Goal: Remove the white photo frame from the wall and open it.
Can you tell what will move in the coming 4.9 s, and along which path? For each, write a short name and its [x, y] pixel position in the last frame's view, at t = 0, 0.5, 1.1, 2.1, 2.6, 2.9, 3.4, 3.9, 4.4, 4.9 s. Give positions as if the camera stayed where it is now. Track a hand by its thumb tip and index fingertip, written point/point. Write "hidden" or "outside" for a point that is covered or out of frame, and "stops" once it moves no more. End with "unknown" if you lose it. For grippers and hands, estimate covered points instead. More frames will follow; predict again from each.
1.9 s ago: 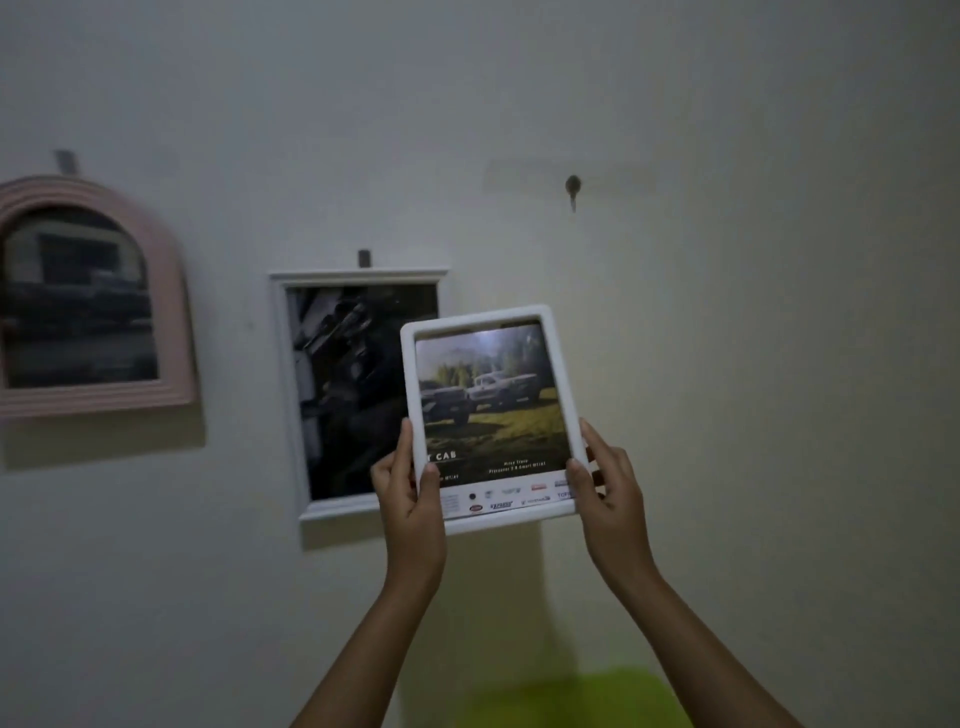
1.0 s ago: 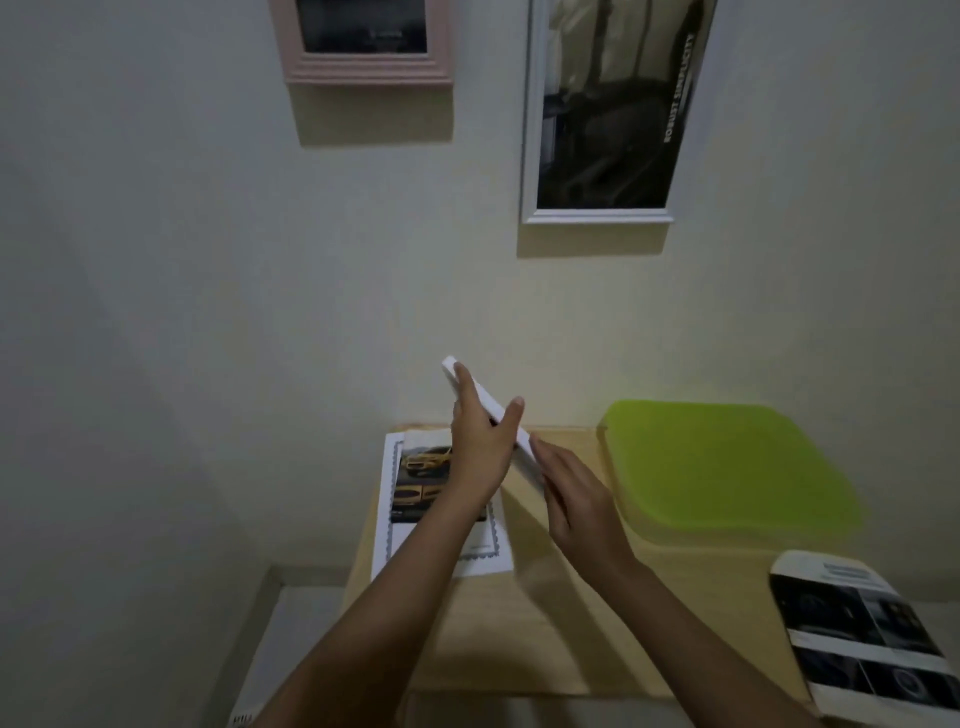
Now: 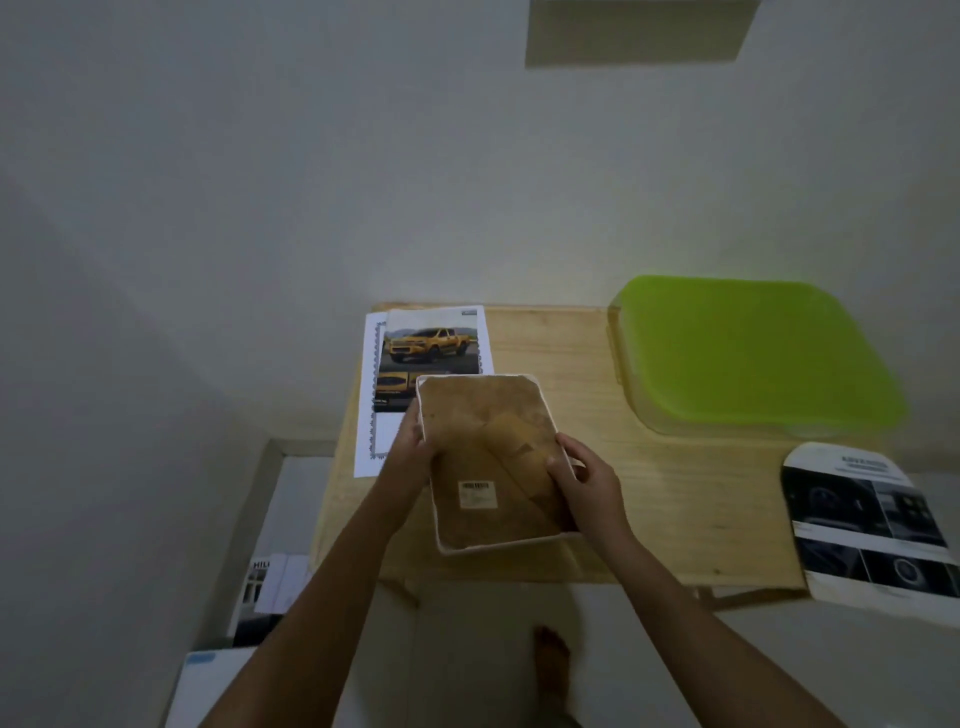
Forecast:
small white rounded photo frame: [494, 462] [512, 484] [513, 474] [513, 469] [509, 466] [512, 479] [498, 497] [488, 501] stops
brown cardboard frame backing: [494, 461] [513, 482] [514, 471] [513, 469] [511, 464] [514, 477] [605, 517] [603, 515] [623, 523] [618, 510]
left hand: [448, 418]/[438, 390] [483, 479]/[445, 430] [512, 522]/[447, 455] [515, 541]/[447, 464] [515, 539]/[446, 461] [513, 558]/[445, 478] [506, 584]/[439, 495] [495, 593]/[429, 501] [478, 594]/[416, 501] [479, 579]/[416, 493]
right hand: [551, 456]/[553, 432] [559, 497]/[573, 462] [550, 429]/[555, 401] [534, 411]/[558, 390] [552, 445]/[566, 410] [558, 460]/[570, 423] [663, 520]/[668, 499] [556, 535]/[575, 487] [575, 550]/[593, 495] [531, 479]/[535, 445]

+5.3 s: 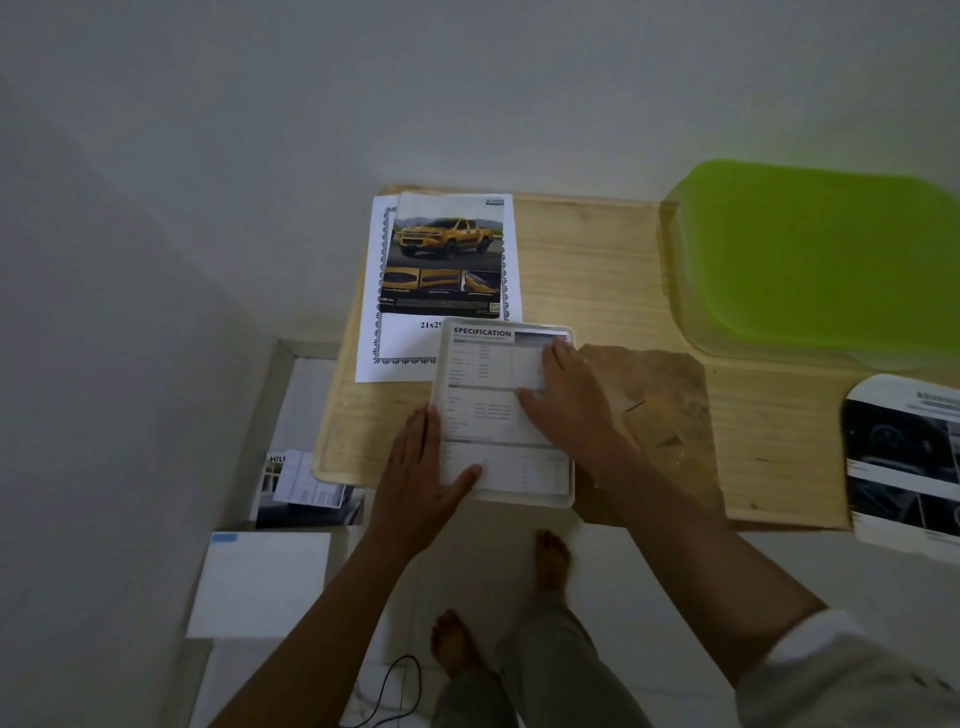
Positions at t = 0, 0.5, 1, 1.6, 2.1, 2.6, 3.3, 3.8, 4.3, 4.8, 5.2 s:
car picture with specification sheet on its back: [504, 410] [499, 412] [497, 414] [497, 412] [495, 411] [557, 385] [933, 481] [917, 472] stops
left hand: [480, 469]/[430, 403] [470, 464]/[429, 407] [467, 465]/[428, 407] [468, 465]/[427, 407] [470, 459]/[429, 403] [512, 425]/[500, 394] [909, 515]/[920, 467] [903, 509]/[901, 459] [833, 452]/[791, 421] [426, 313]/[425, 299] [425, 286]/[401, 250]
right hand: [519, 385]/[548, 341] [507, 385]/[551, 327] [514, 378]/[545, 333] [527, 373]/[545, 335] [521, 445]/[543, 377] [591, 445]/[634, 356] outside outside [870, 474]/[860, 444] [514, 296]/[519, 268] [452, 258]/[484, 196]

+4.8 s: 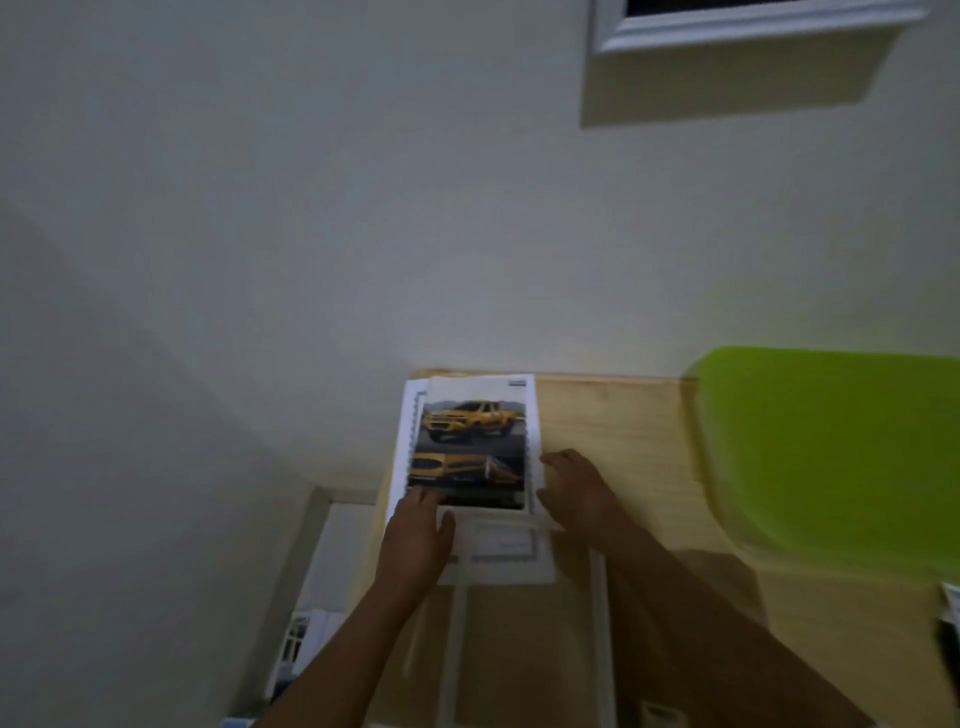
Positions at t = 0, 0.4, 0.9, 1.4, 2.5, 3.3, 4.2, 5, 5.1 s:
brown cardboard frame backing: [698, 638] [698, 638] [698, 638] [698, 638] [698, 638] [698, 638] [698, 638] [686, 664] [702, 672]
yellow car picture: [470, 443] [472, 443] [474, 439] [468, 424] [551, 580] [537, 626] [534, 617] [503, 609] [503, 609]
left hand: [448, 511]/[448, 492] [449, 480]/[428, 438] [447, 474]/[430, 464] [448, 450]/[431, 417] [550, 626]/[555, 576] [475, 657]/[482, 622] [477, 660]/[461, 596] [682, 700]/[670, 644] [713, 704]/[687, 649]
right hand: [537, 490]/[541, 457] [476, 442]/[507, 380] [470, 440]/[483, 393] [497, 427]/[496, 379] [618, 609]/[617, 553] [604, 626]/[604, 583] [558, 631]/[586, 571] [720, 696]/[736, 635] [736, 706]/[747, 641]

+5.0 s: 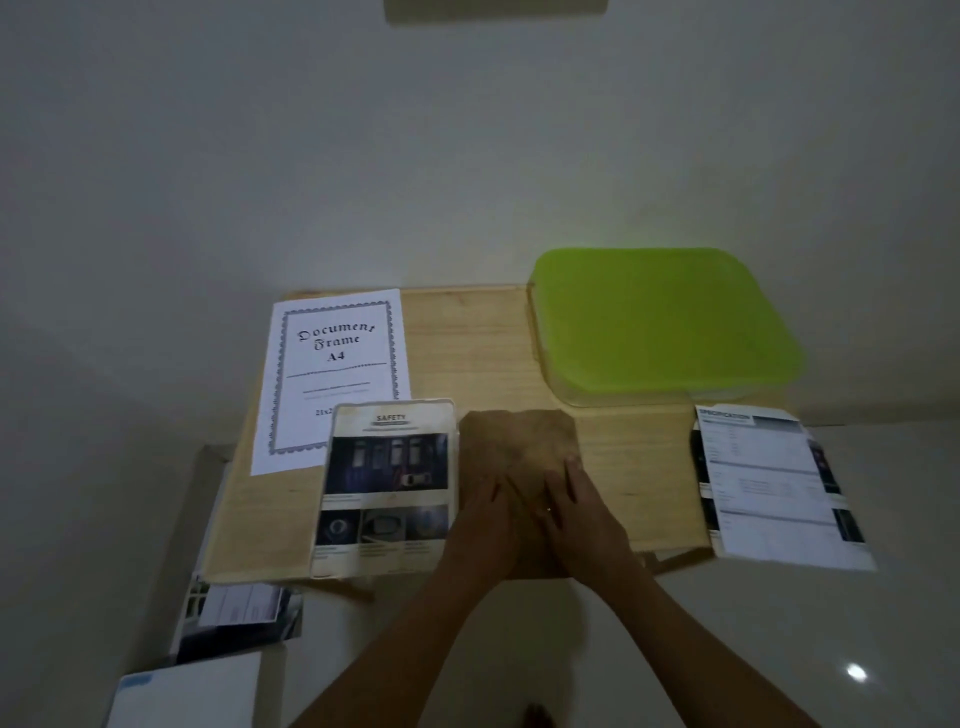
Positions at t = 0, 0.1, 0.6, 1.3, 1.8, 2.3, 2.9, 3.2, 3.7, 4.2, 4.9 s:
brown cardboard frame backing: [519, 488] [527, 489] [562, 502] [465, 484] [407, 487] stops
left hand: [510, 506]/[505, 473] [529, 500]/[517, 473] [544, 513]/[506, 478] [405, 498]/[399, 461] [339, 500]/[330, 458] [355, 493]/[321, 449] [353, 501]/[326, 459] [351, 507]/[326, 461] [338, 531]/[320, 481] [346, 532]/[329, 484] [355, 519]/[327, 476]
right hand: [540, 500]/[555, 459] [551, 504]/[562, 461] [607, 522]/[628, 476] [496, 485]/[516, 448] [421, 475]/[444, 440] [426, 481]/[442, 445] [385, 471]/[401, 428] [379, 471]/[397, 421] [372, 469]/[369, 421] [385, 492]/[409, 473] [421, 520]/[460, 475]

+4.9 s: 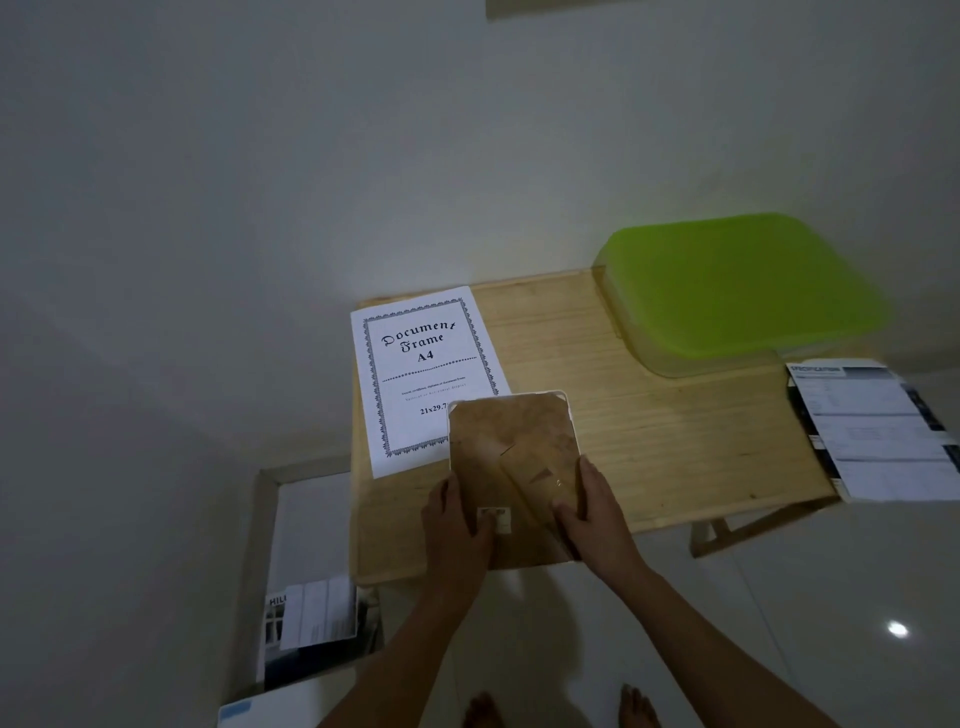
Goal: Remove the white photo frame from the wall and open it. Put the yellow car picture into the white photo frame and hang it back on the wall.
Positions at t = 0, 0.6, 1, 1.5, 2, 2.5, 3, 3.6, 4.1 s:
small white rounded photo frame: [513, 477] [607, 213] outside [653, 19] [737, 67] outside outside outside outside
brown cardboard frame backing: [513, 479] [595, 219] outside hidden hidden hidden hidden hidden hidden
yellow car picture: hidden hidden hidden [651, 39] [722, 80] outside outside outside outside
left hand: [491, 507]/[452, 470] [551, 245]/[532, 229] outside outside outside outside outside outside outside
right hand: [555, 501]/[581, 455] [674, 238]/[703, 169] [805, 23]/outside [606, 177]/[594, 67] [888, 44]/outside outside outside outside outside

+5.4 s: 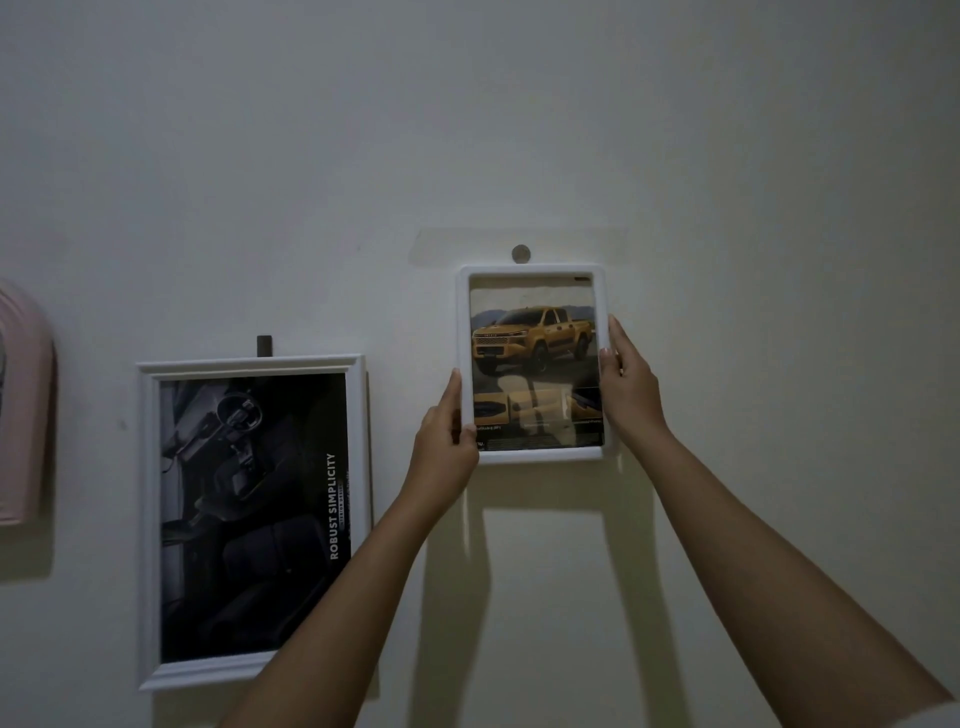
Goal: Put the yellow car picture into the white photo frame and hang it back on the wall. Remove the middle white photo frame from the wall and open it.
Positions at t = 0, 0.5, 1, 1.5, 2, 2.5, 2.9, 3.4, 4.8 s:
large white frame with dark car interior picture: [254, 516] [254, 516] [254, 516] [254, 516] [254, 516] [248, 502] [167, 612] outside hidden
left hand: [471, 421]/[454, 366] [468, 422]/[451, 373] [470, 425]/[451, 374] [467, 419]/[445, 370] [203, 482]/[144, 445] [147, 530]/[104, 475] [36, 625]/[23, 554] outside outside
right hand: [608, 347]/[615, 314] [601, 361]/[614, 320] [603, 373]/[619, 333] [607, 373]/[613, 338] [379, 465]/[385, 420] [334, 509]/[359, 454] [258, 611]/[288, 537] outside outside

